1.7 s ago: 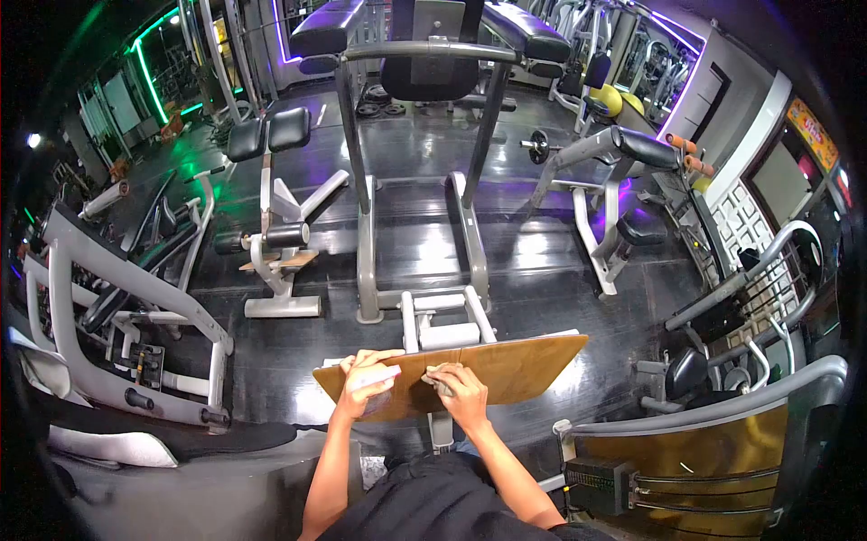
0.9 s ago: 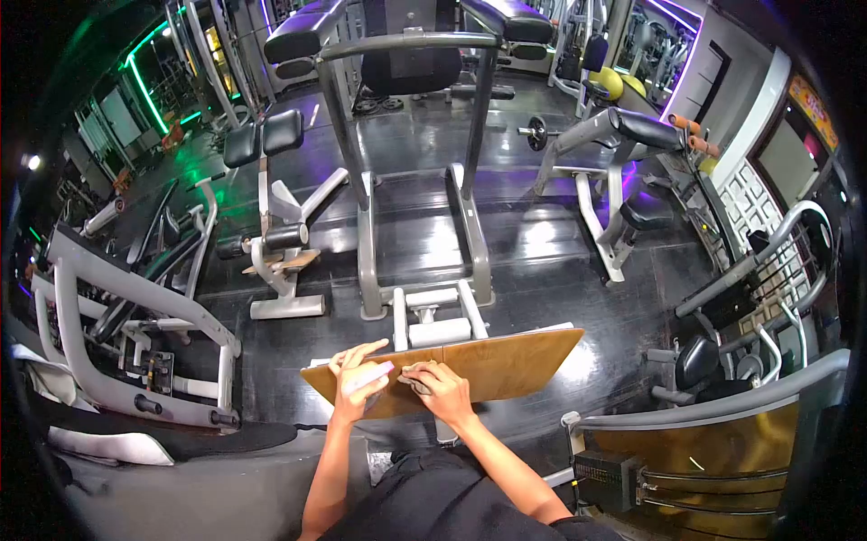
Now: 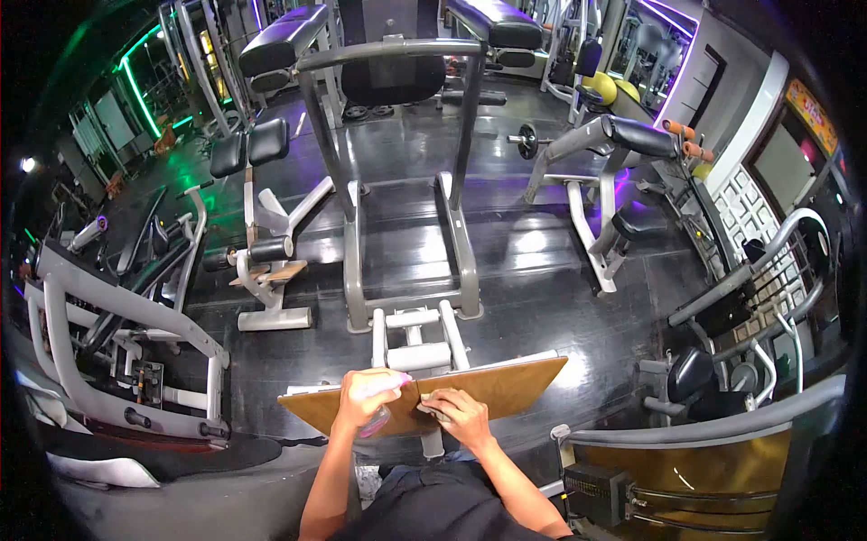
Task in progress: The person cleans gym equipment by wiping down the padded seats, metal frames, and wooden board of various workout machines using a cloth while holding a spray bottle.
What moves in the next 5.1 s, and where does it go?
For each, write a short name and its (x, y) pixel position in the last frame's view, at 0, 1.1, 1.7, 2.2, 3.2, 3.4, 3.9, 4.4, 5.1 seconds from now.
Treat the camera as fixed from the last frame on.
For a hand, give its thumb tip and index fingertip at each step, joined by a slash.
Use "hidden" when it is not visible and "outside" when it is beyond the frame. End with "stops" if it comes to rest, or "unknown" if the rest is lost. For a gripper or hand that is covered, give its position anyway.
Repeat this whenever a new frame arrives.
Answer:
clear spray bottle with pink nozzle: (375, 406) (382, 407) (384, 408) (383, 407) (416, 403) (415, 399) (418, 399) (429, 401) (485, 392)
beige cleaning cloth: (433, 408) (482, 392) (465, 396) (474, 392) (462, 397) (501, 393) (478, 395) (521, 379) (543, 377)
left hand: (398, 388)/(402, 380) (397, 383)/(400, 372) (402, 385)/(403, 376) (406, 383)/(404, 376) (452, 385)/(458, 374) (449, 390)/(451, 379) (448, 390)/(446, 383) (455, 388)/(454, 382) (508, 390)/(506, 382)
right hand: (434, 407)/(428, 399) (472, 391)/(474, 380) (458, 394)/(458, 383) (469, 381)/(477, 371) (458, 388)/(465, 379) (502, 384)/(508, 375) (469, 387)/(477, 377) (516, 369)/(522, 362) (533, 373)/(542, 365)

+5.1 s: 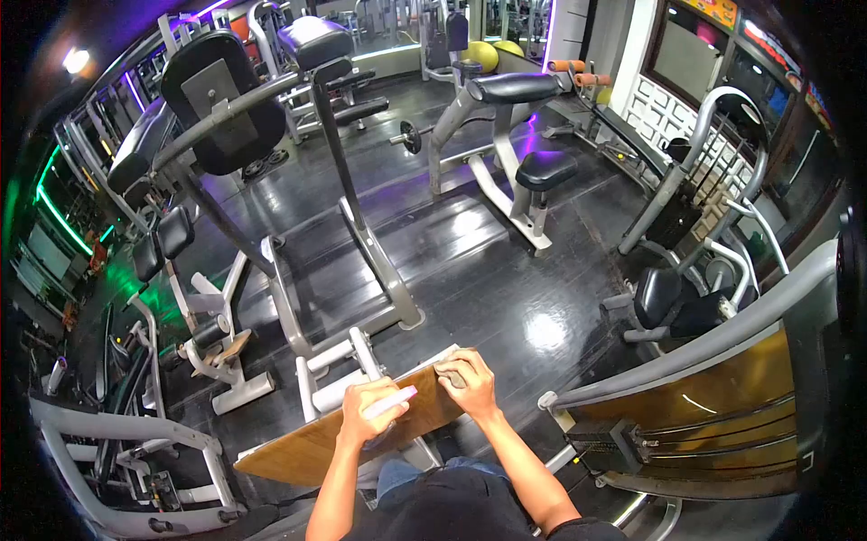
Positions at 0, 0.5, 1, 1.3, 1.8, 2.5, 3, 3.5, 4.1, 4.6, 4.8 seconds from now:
clear spray bottle with pink nozzle: (385, 413) (390, 409) (393, 407) (394, 407) (407, 423) (416, 426) (388, 448) (358, 462) (334, 477) (325, 485) (325, 485)
beige cleaning cloth: (452, 376) (467, 370) (475, 379) (474, 371) (470, 389) (476, 396) (454, 405) (413, 418) (393, 425) (396, 417) (395, 433)
left hand: (407, 405)/(404, 396) (410, 401)/(404, 396) (411, 400)/(405, 396) (411, 400)/(404, 397) (422, 415)/(416, 410) (428, 412)/(424, 417) (403, 437)/(403, 435) (373, 454)/(374, 452) (347, 471)/(350, 469) (334, 476)/(339, 474) (334, 476)/(339, 474)
right hand: (441, 375)/(444, 365) (458, 369)/(460, 359) (469, 373)/(471, 364) (468, 364)/(470, 355) (465, 377)/(469, 369) (473, 387)/(480, 379) (449, 398)/(449, 391) (408, 409)/(413, 403) (392, 415)/(398, 409) (397, 402)/(405, 399) (393, 422)/(399, 419)

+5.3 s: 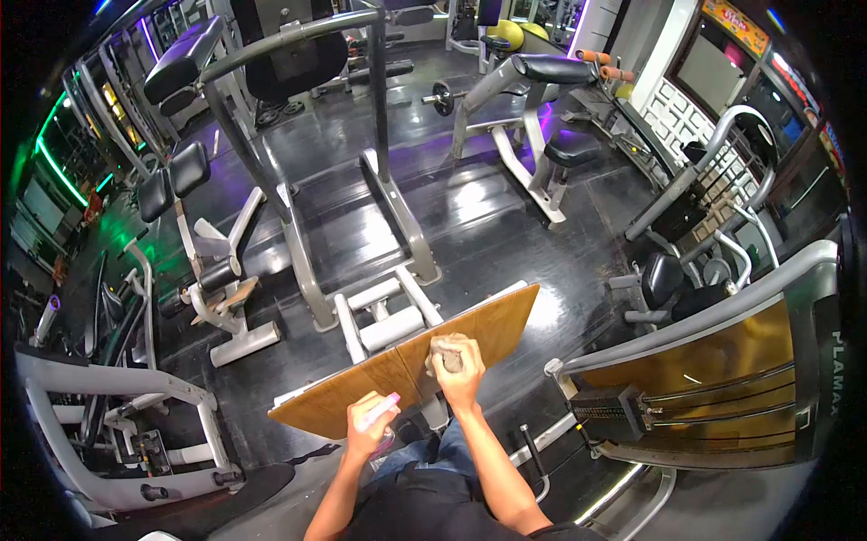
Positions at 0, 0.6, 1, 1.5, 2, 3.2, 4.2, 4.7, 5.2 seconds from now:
clear spray bottle with pink nozzle: (379, 423) (370, 429) (353, 433) (337, 449) (314, 446) (310, 461) (302, 489) (303, 499) (306, 503)
beige cleaning cloth: (443, 357) (427, 367) (431, 374) (406, 392) (382, 393) (372, 402) (345, 421) (323, 426) (298, 435)
left hand: (392, 405)/(396, 409) (383, 411)/(385, 415) (361, 415)/(366, 415) (342, 431)/(350, 433) (320, 428)/(327, 430) (314, 443)/(321, 445) (298, 469)/(306, 468) (294, 481)/(302, 480) (295, 487)/(305, 488)
right hand: (437, 349)/(443, 341) (422, 358)/(425, 348) (431, 364)/(430, 353) (402, 392)/(400, 382) (374, 389)/(373, 380) (364, 390)/(364, 381) (350, 422)/(333, 416) (319, 422)/(311, 416) (294, 429)/(285, 423)

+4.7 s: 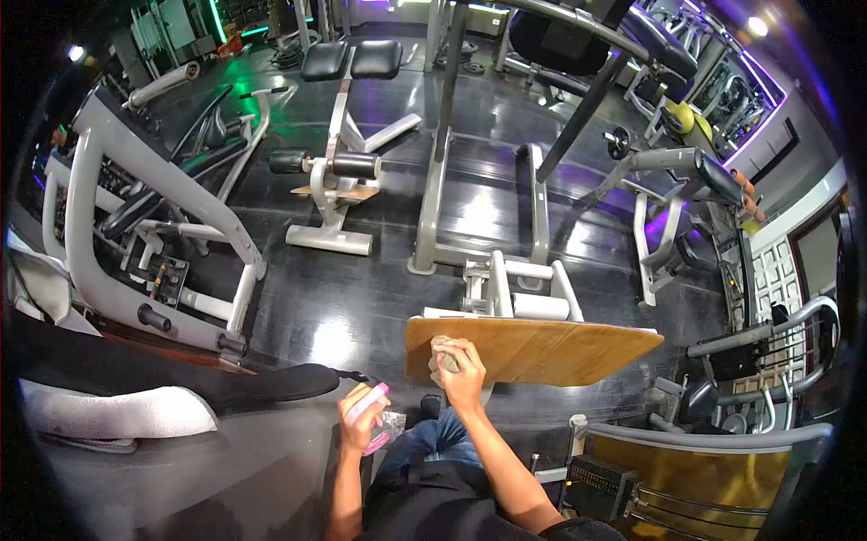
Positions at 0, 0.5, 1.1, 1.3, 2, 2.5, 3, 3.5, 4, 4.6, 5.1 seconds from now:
clear spray bottle with pink nozzle: (375, 421) (373, 426) (369, 423) (370, 422) (381, 410) (381, 411) (390, 411) (402, 411) (424, 397) (430, 394) (432, 394)
beige cleaning cloth: (443, 358) (419, 354) (412, 354) (409, 362) (436, 359) (451, 367) (444, 372) (478, 368) (499, 376) (451, 375) (520, 373)
left hand: (382, 398)/(385, 401) (375, 406)/(380, 411) (377, 404)/(381, 410) (378, 403)/(382, 409) (391, 395)/(390, 400) (392, 395)/(397, 396) (404, 397)/(407, 399) (412, 395)/(416, 397) (441, 372)/(441, 378) stops
right hand: (440, 352)/(439, 344) (416, 347)/(415, 336) (411, 354)/(404, 340) (409, 363)/(401, 353) (436, 363)/(428, 348) (452, 371)/(448, 358) (446, 381)/(440, 370) (472, 364)/(481, 354) (496, 375)/(505, 366) (447, 371)/(457, 362) (529, 364)/(538, 358)

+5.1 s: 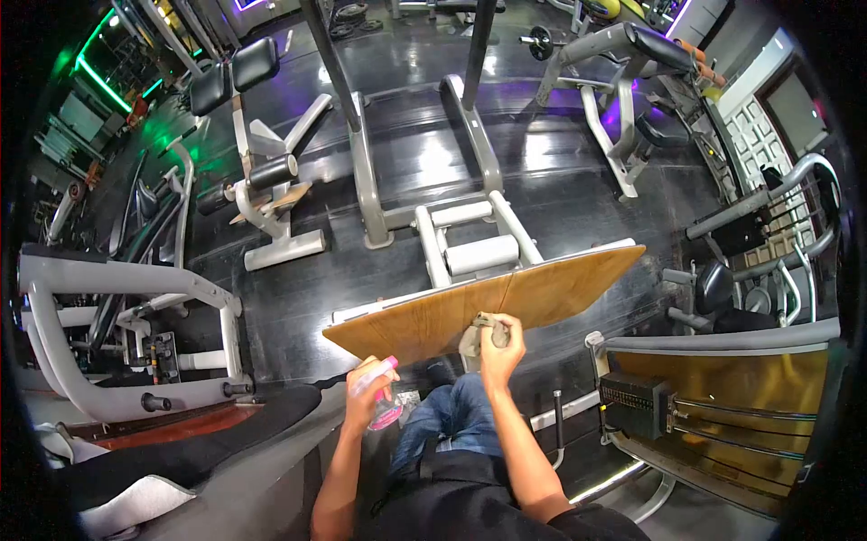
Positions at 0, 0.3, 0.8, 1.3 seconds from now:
clear spray bottle with pink nozzle: (381, 396) (388, 398) (413, 389) (428, 354)
beige cleaning cloth: (481, 337) (445, 352) (493, 335) (508, 337)
left hand: (387, 371)/(394, 376) (396, 375)/(402, 381) (420, 367)/(423, 374) (448, 344)/(449, 346)
right hand: (488, 324)/(496, 314) (443, 347)/(447, 337) (504, 314)/(511, 313) (524, 316)/(531, 315)

